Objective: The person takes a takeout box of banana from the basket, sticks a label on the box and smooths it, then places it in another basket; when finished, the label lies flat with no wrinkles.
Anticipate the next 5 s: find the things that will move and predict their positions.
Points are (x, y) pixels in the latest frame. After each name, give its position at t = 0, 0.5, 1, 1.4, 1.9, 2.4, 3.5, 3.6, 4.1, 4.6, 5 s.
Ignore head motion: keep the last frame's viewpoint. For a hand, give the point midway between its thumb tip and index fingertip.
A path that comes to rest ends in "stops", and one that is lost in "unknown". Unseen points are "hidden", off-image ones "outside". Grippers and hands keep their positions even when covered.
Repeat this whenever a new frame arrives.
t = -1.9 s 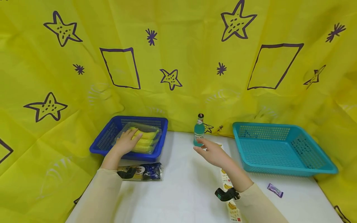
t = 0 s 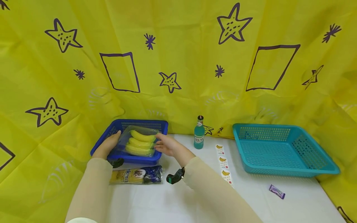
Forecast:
clear plastic box of bananas: (140, 142) (138, 142) (136, 142) (136, 142) (136, 142) (136, 142) (136, 135) (136, 135) (141, 132) (151, 136) (167, 141)
right hand: (159, 136) (156, 136) (152, 137) (155, 137) (155, 136) (154, 136) (156, 130) (156, 130) (162, 131) (177, 133) (194, 136)

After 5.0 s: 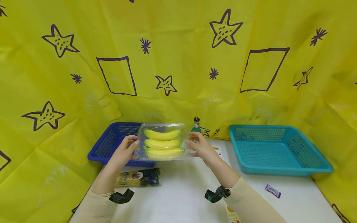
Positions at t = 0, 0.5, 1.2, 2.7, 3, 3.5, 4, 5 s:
clear plastic box of bananas: (163, 142) (180, 149) (194, 161) (195, 170) stops
strip of banana labels: (218, 154) (218, 154) (218, 154) (218, 154) (218, 154) (218, 154) (218, 154) (225, 182)
left hand: (141, 140) (159, 146) (173, 155) (176, 163) stops
right hand: (190, 137) (209, 144) (221, 158) (220, 167) (221, 167) (221, 167) (227, 168) (224, 178)

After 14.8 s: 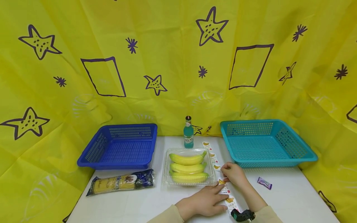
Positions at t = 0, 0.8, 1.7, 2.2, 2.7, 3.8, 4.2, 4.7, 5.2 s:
white banana label: (218, 170) (218, 166) (217, 162) (217, 163) (217, 165) (218, 166) (218, 165) (217, 167) (218, 160)
strip of banana labels: (220, 176) (220, 176) (220, 176) (221, 176) (221, 176) (217, 159) stops
right hand: (225, 171) (223, 166) (222, 162) (221, 162) (221, 162) (223, 161) (221, 161) (221, 164) (222, 156)

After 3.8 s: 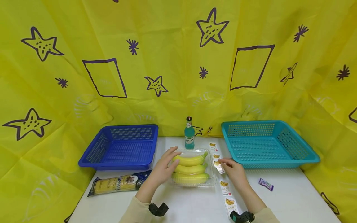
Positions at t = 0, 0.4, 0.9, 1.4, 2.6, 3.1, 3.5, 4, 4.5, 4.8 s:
white banana label: (219, 167) (219, 166) (218, 168) (218, 160) (191, 158) (190, 160) stops
left hand: (183, 157) (172, 152) (169, 155) stops
right hand: (223, 162) (222, 162) (222, 165) (222, 157) (195, 157) (194, 160) (193, 161) (194, 162) (195, 161) (198, 156)

